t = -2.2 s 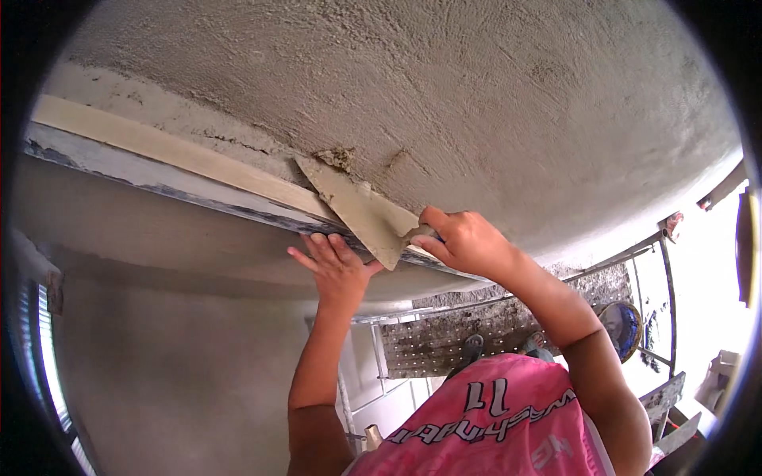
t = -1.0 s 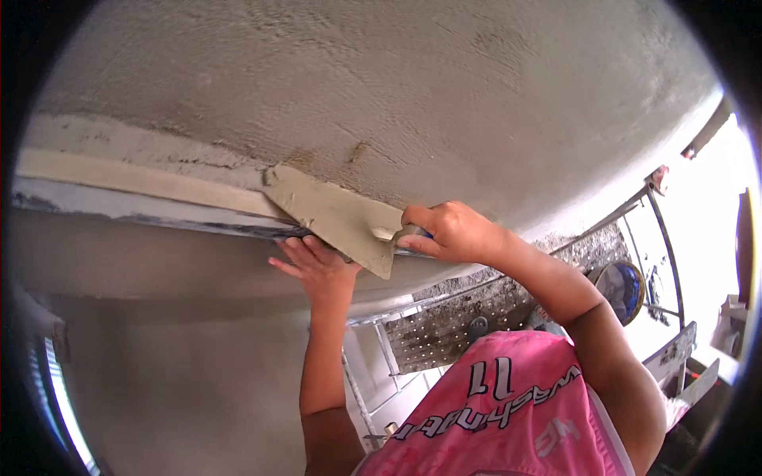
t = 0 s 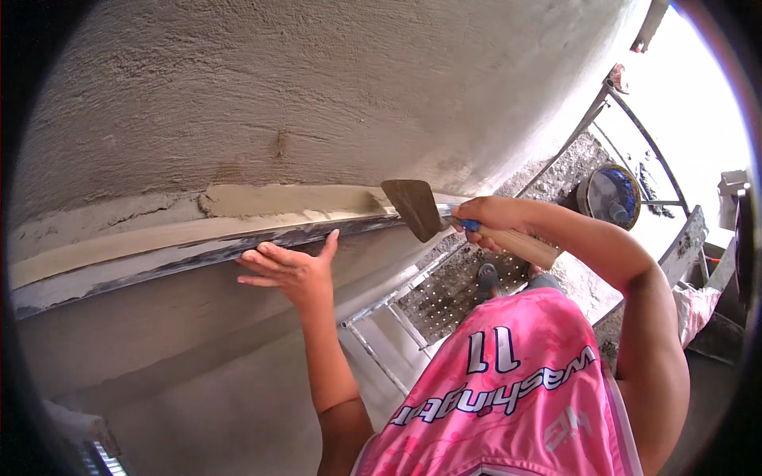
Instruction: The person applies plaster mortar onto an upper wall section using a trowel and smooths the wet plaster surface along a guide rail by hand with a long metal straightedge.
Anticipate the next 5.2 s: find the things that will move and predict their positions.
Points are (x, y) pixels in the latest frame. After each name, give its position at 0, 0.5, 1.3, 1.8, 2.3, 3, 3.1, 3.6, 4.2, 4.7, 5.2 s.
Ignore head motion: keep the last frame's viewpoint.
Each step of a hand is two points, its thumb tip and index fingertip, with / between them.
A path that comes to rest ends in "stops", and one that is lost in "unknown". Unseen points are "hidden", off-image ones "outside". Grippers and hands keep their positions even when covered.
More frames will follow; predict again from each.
pointed steel trowel with wooden handle and blue collar: (416, 208) (397, 205) (317, 212) (287, 209) (305, 270) (329, 210) (344, 207) (391, 209) (435, 214) (437, 222) (404, 221)
right hand: (453, 213)/(460, 231) (433, 207)/(445, 227) (377, 198)/(401, 234) (345, 202)/(349, 188) (379, 245)/(378, 229) (387, 206)/(397, 193) (396, 208)/(405, 196) (430, 213)/(435, 204) (460, 223)/(465, 217) (460, 236)/(459, 254) (436, 228)/(440, 224)

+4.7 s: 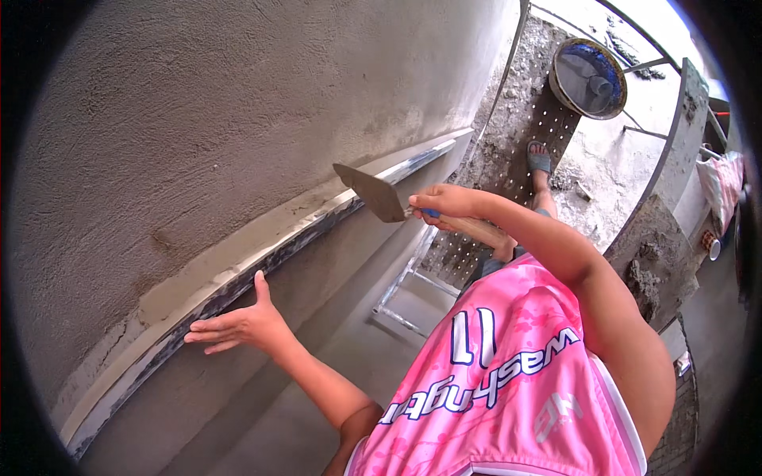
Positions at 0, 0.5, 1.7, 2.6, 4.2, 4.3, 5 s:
pointed steel trowel with wooden handle and blue collar: (379, 196) (348, 209) (338, 218) (367, 208) (377, 211) stops
right hand: (410, 200)/(421, 218) (384, 201)/(390, 193) (366, 207)/(391, 213) (400, 196)/(407, 197) (409, 209)/(420, 207) (409, 213)/(421, 211) (408, 202)/(422, 211)

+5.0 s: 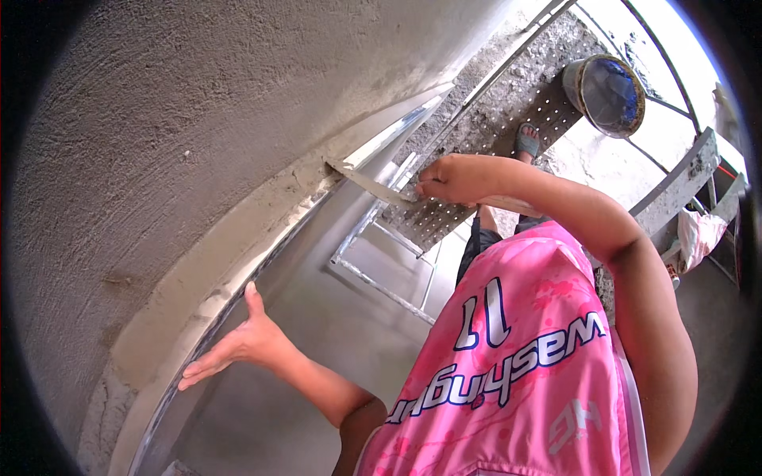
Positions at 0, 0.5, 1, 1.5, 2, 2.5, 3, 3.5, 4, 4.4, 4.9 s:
pointed steel trowel with wooden handle and blue collar: (379, 189) (379, 183) (382, 198) (378, 202) (374, 201) (371, 172) (393, 177) (354, 167) (382, 191) (405, 179) (398, 171)
right hand: (423, 190)/(432, 199) (419, 184)/(429, 192) (428, 194)/(438, 196) (422, 202)/(431, 200) (417, 197)/(425, 196) (411, 173)/(416, 167) (431, 175)/(438, 176) (394, 163)/(402, 154) (423, 193)/(427, 184) (436, 184)/(453, 201) (429, 176)/(448, 192)

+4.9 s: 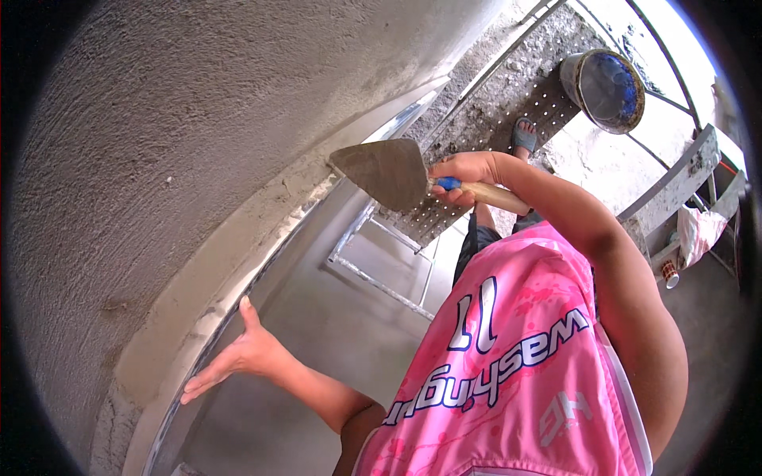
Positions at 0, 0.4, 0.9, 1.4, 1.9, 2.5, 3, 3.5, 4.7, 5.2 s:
pointed steel trowel with wooden handle and blue collar: (392, 173) (386, 177) (393, 185) (348, 201) (315, 265) (332, 201) (372, 171) (362, 182) stops
right hand: (423, 177)/(443, 194) (420, 173)/(438, 178) (426, 186)/(439, 188) (391, 198)/(409, 207) (367, 249)/(385, 236) (376, 200)/(391, 187) (408, 171)/(423, 166) (394, 177)/(422, 190) (399, 178)/(410, 173) (396, 182)/(408, 179)

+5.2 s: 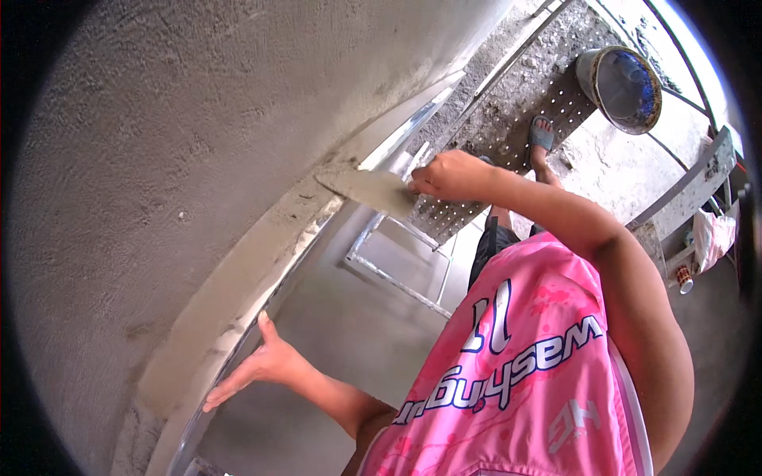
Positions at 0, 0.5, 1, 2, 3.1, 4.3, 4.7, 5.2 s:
pointed steel trowel with wooden handle and blue collar: (380, 190) (378, 197) (363, 207) (358, 201) (373, 192) (516, 95) (476, 117) (440, 169)
right hand: (412, 191)/(425, 187) (412, 195)/(426, 189) (405, 201)/(417, 196) (400, 193)/(412, 191) (410, 179)/(423, 180) (540, 113)/(547, 111) (502, 125)/(514, 115) (452, 169)/(458, 156)

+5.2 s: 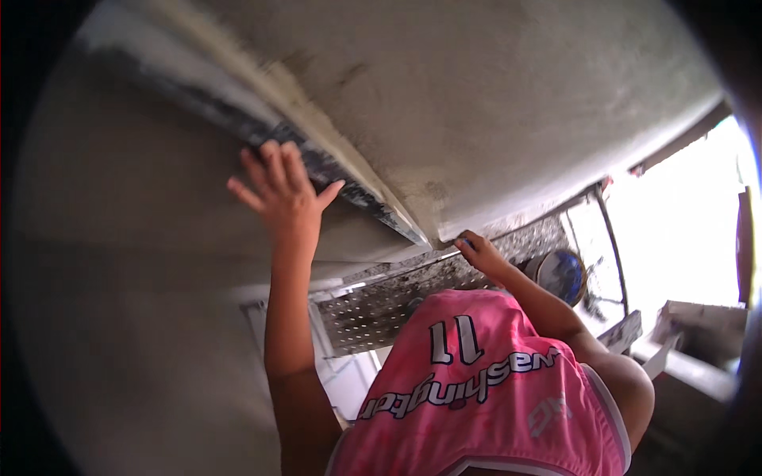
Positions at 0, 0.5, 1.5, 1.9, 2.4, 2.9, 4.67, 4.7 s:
pointed steel trowel with wooden handle and blue collar: (444, 244) (411, 226) (400, 203) (418, 227) (530, 352) (451, 415) (560, 384) (567, 373)
left hand: (337, 184)/(281, 143) (319, 193)/(253, 155) (318, 196)/(255, 155) (320, 195)/(251, 157) (336, 169)/(269, 123) (328, 138)/(276, 92) (345, 161)/(291, 111) (348, 161)/(294, 111)
right hand: (456, 244)/(458, 244) (439, 240)/(433, 247) (429, 224)/(431, 248) (464, 242)/(448, 256) (510, 357)/(497, 354) (439, 406)/(434, 395) (534, 394)/(529, 385) (541, 385)/(536, 375)

